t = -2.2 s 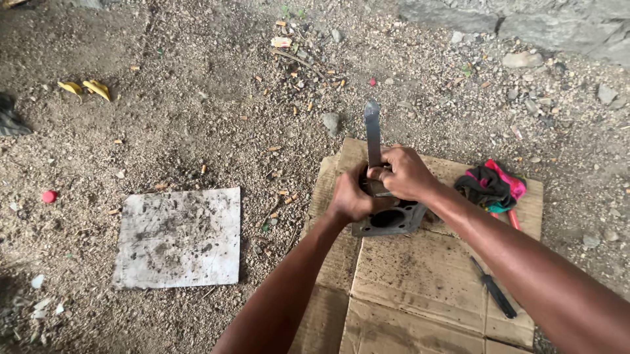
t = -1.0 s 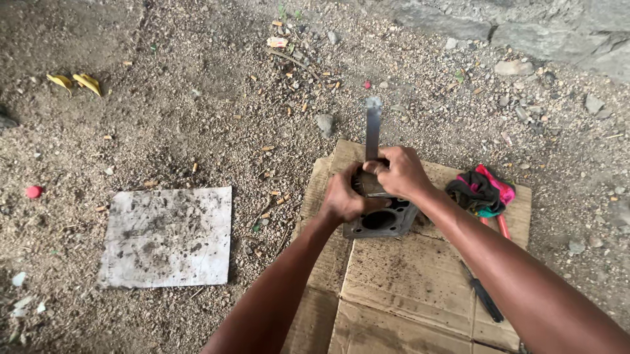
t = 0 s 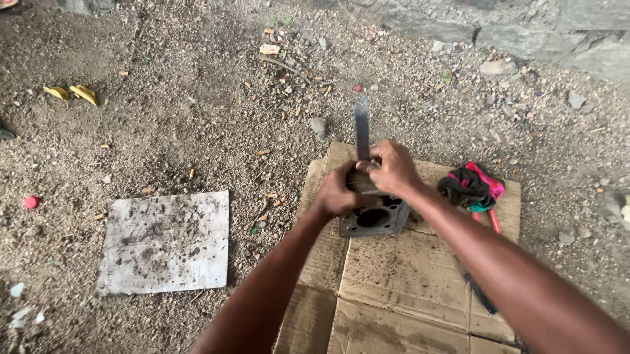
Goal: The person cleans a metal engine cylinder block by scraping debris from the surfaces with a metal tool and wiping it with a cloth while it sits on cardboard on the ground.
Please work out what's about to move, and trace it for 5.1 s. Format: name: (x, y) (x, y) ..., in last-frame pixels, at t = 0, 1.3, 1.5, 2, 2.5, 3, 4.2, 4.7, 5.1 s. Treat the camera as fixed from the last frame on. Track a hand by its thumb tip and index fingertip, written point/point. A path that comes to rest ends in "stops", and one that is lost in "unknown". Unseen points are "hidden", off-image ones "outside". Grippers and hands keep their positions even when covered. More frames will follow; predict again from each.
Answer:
flat metal blade: (362, 134) (356, 130) (355, 128) (356, 133) (359, 132) (361, 131) (369, 145) (360, 146) (364, 144)
left hand: (375, 200)/(365, 169) (358, 163)/(358, 161) (357, 159)/(357, 158) (360, 166)/(361, 163) (360, 164)/(359, 164) (361, 159)/(361, 154) (365, 173)/(373, 176) (358, 175)/(357, 180) (362, 174)/(363, 182)
right hand: (362, 165)/(368, 164) (364, 172)/(363, 168) (365, 171)/(365, 166) (365, 176)/(365, 172) (364, 175)/(364, 172) (367, 170)/(366, 168) (382, 165)/(372, 165) (375, 162)/(370, 162) (380, 167)/(371, 164)

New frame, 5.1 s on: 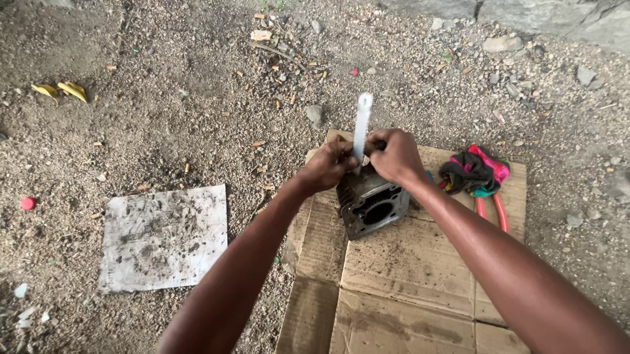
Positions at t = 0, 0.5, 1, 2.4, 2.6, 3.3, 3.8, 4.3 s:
flat metal blade: (360, 132) (364, 130) (354, 127) (347, 132) (358, 130) (349, 132) stops
left hand: (359, 162)/(359, 171) (360, 160)/(359, 168) (359, 157)/(362, 165) (353, 159)/(349, 169) (354, 159)/(360, 164) (350, 163)/(349, 170) (349, 162)/(347, 170) (344, 162)/(353, 161)

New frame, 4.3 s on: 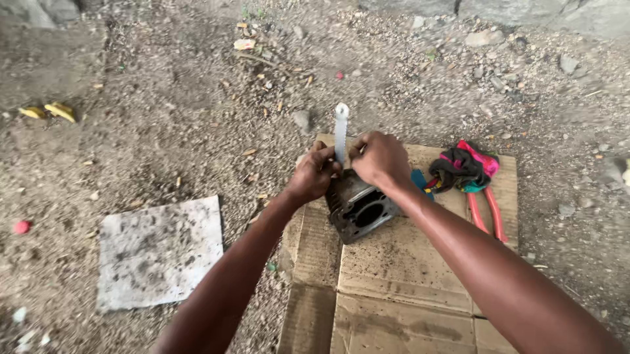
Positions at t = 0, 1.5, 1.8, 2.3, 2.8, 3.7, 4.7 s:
flat metal blade: (341, 137) (348, 144) (345, 140) (357, 149) (363, 148) (437, 173) (458, 170)
finned metal engine cylinder block: (360, 205) (363, 207) (365, 205) (362, 207) (373, 205) (399, 193) (421, 195)
left hand: (335, 166)/(344, 164) (336, 169)/(341, 172) (334, 167)/(338, 175) (342, 167)/(346, 167) (334, 162)/(341, 157) (378, 173)/(401, 159) (400, 230)/(439, 155)
right hand: (355, 153)/(357, 153) (356, 161)/(358, 162) (359, 162)/(359, 162) (363, 162)/(365, 158) (388, 169)/(362, 146) (458, 172)/(444, 165) (467, 181)/(463, 176)

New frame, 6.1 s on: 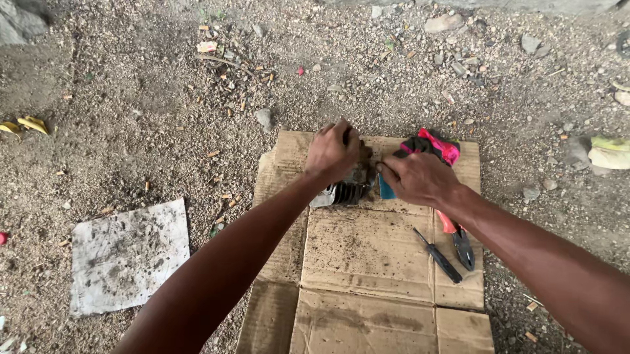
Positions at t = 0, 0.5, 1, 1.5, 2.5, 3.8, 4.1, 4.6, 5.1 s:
flat metal blade: (375, 168) (377, 167) (374, 167) (376, 168) hidden hidden hidden (383, 135) (401, 126)
left hand: (353, 132)/(350, 137) (352, 133)/(348, 138) (352, 132)/(348, 135) (350, 130)/(347, 136) (351, 127)/(347, 123) (349, 128)/(347, 133) stops
right hand: (381, 170)/(391, 177) (381, 174)/(390, 175) (377, 170)/(393, 177) (378, 172)/(380, 169) (373, 170)/(389, 183) (381, 162)/(394, 177) (376, 170)/(390, 179) (390, 144)/(391, 143) (401, 132)/(403, 124)

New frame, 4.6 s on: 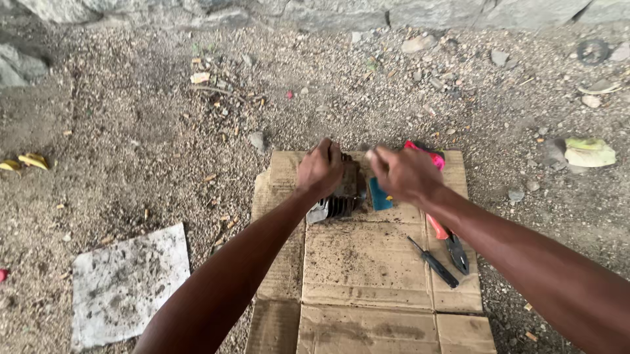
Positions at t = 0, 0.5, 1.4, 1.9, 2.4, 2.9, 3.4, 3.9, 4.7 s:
flat metal blade: (367, 150) (384, 140) (376, 136) (372, 134) hidden hidden hidden hidden hidden
left hand: (335, 147)/(334, 154) (332, 145)/(332, 152) (332, 148)/(334, 148) (331, 145)/(336, 151) (326, 140)/(334, 148) (329, 143)/(334, 141) (330, 138)/(336, 141) (329, 140)/(331, 139) (324, 145)/(327, 140)
right hand: (374, 158)/(376, 157) (384, 146)/(385, 139) (371, 145)/(377, 156) (372, 137)/(380, 145) (386, 156)/(383, 155) (364, 161)/(370, 158) (374, 169)/(366, 159) (371, 167)/(375, 173) (399, 164)/(392, 159)

